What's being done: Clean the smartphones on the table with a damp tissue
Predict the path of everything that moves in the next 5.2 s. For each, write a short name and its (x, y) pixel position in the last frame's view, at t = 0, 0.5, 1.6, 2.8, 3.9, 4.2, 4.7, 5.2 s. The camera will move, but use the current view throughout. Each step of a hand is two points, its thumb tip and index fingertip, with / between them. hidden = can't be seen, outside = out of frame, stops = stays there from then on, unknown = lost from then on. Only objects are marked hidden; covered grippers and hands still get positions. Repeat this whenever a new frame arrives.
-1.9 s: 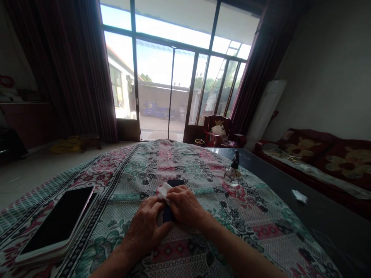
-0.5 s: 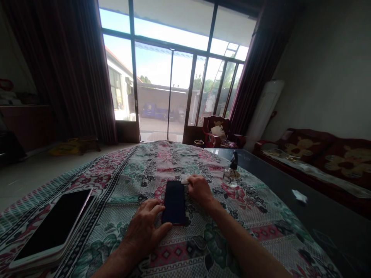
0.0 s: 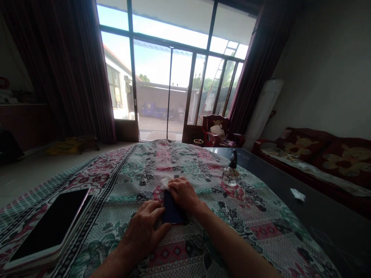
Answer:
dark blue smartphone: (174, 202) (175, 201) (174, 199) (174, 199) (175, 197) (173, 198) (174, 200) (174, 194)
white damp tissue: (165, 183) (179, 180) (179, 196) (180, 201) (172, 206) (169, 193) (162, 185) (161, 209)
left hand: (168, 223)/(168, 211) (169, 221)/(168, 210) (170, 220)/(169, 210) (161, 217)/(167, 207) (171, 217)/(168, 209) (170, 219)/(170, 210) (167, 217)/(164, 205) (168, 216)/(161, 191)
right hand: (170, 188)/(167, 190) (183, 181)/(180, 184) (185, 204)/(179, 208) (189, 213)/(182, 213) (181, 215)/(173, 218) (178, 201)/(173, 202) (168, 190)/(163, 192) (172, 219)/(163, 220)

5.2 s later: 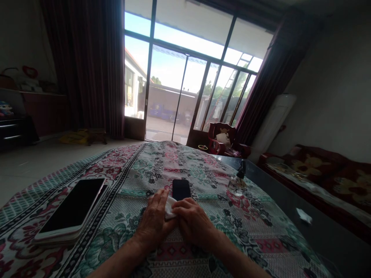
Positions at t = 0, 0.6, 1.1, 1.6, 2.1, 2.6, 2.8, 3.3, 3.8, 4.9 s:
dark blue smartphone: (181, 195) (182, 195) (182, 199) (181, 199) (181, 202) (181, 196) (181, 196) (181, 201) stops
white damp tissue: (170, 207) (174, 209) (186, 200) (183, 194) (175, 179) (176, 198) (176, 201) (173, 177) (182, 182) (184, 184)
left hand: (174, 216)/(169, 191) (174, 218)/(173, 200) (172, 218)/(174, 202) (172, 217)/(174, 202) (173, 217)/(175, 204) (173, 217)/(177, 207) (174, 217)/(177, 209) (174, 217)/(178, 208) (174, 217)/(178, 207) (168, 217)/(175, 208)
right hand: (179, 219)/(171, 218) (187, 219)/(178, 221) (194, 209)/(188, 211) (191, 201)/(184, 203) (179, 184)/(175, 186) (185, 208)/(179, 211) (187, 210)/(180, 211) (178, 182)/(175, 184) (188, 188)/(183, 187) (190, 189)/(186, 187)

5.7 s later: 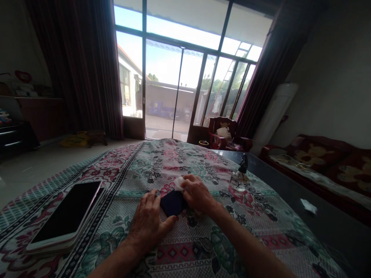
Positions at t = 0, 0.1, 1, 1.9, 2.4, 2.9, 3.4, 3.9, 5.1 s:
white damp tissue: (179, 183) (178, 184) (168, 191) (178, 194) (173, 192) (189, 180) (170, 189) (174, 189) (198, 187)
right hand: (188, 191)/(183, 189) (184, 191)/(180, 192) (173, 198)/(171, 200) (183, 200)/(181, 204) (178, 196)/(178, 200) (190, 183)/(188, 187) (177, 197)/(172, 200) (181, 198)/(177, 199) (205, 193)/(198, 193)

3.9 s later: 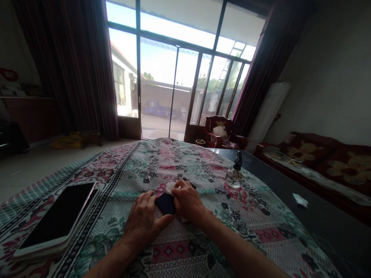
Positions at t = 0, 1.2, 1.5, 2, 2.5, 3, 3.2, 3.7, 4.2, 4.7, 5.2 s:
dark blue smartphone: (173, 198) (175, 196) (174, 197) (174, 197) (175, 197) (175, 196) (178, 193) (177, 198) (181, 195) (176, 199) (177, 198)
white damp tissue: (170, 188) (194, 185) (187, 185) (189, 182) (168, 191) (171, 189) (162, 197) (183, 184) (166, 199) (183, 186) (175, 191)
right hand: (177, 197)/(173, 198) (201, 191)/(194, 191) (194, 192)/(187, 191) (194, 190)/(188, 186) (172, 204)/(167, 194) (175, 201)/(171, 190) (166, 211)/(159, 202) (184, 193)/(182, 187) (171, 208)/(165, 204) (184, 196)/(182, 189) (179, 199)/(173, 195)

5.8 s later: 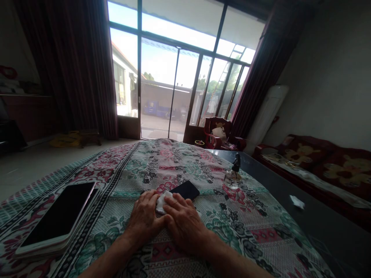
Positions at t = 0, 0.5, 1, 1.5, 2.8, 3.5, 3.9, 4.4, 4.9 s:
dark blue smartphone: (180, 195) (177, 199) (176, 198) (175, 199) (176, 199) (174, 198) (173, 198) stops
white damp tissue: (163, 202) (188, 183) (174, 192) (188, 185) (189, 187) (189, 188) (182, 193) (183, 185) (180, 186)
left hand: (166, 212)/(161, 196) (168, 213)/(160, 195) (167, 212)/(160, 196) (168, 214)/(161, 195) (162, 210)/(163, 188) (165, 209)/(164, 187) (165, 210)/(163, 185) (162, 213)/(159, 188) (159, 212)/(157, 191)
right hand: (168, 214)/(163, 207) (188, 190)/(185, 186) (178, 200)/(173, 198) (191, 191)/(187, 186) (195, 193)/(189, 188) (195, 195)/(189, 189) (185, 202)/(179, 199) (186, 193)/(183, 187) (185, 194)/(179, 188)

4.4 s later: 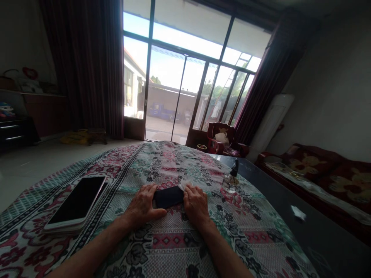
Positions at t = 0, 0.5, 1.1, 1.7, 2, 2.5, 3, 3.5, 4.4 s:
white damp tissue: (183, 185) (180, 186) (171, 188) (161, 194) (165, 188) (160, 195) (161, 191) (165, 189) (167, 201)
right hand: (185, 192)/(183, 187) (184, 193)/(179, 187) (175, 197)/(168, 191) (165, 204)/(157, 198) (168, 199)/(161, 192) (166, 206)/(159, 204) (167, 202)/(159, 198) (171, 200)/(160, 194) (175, 205)/(166, 210)

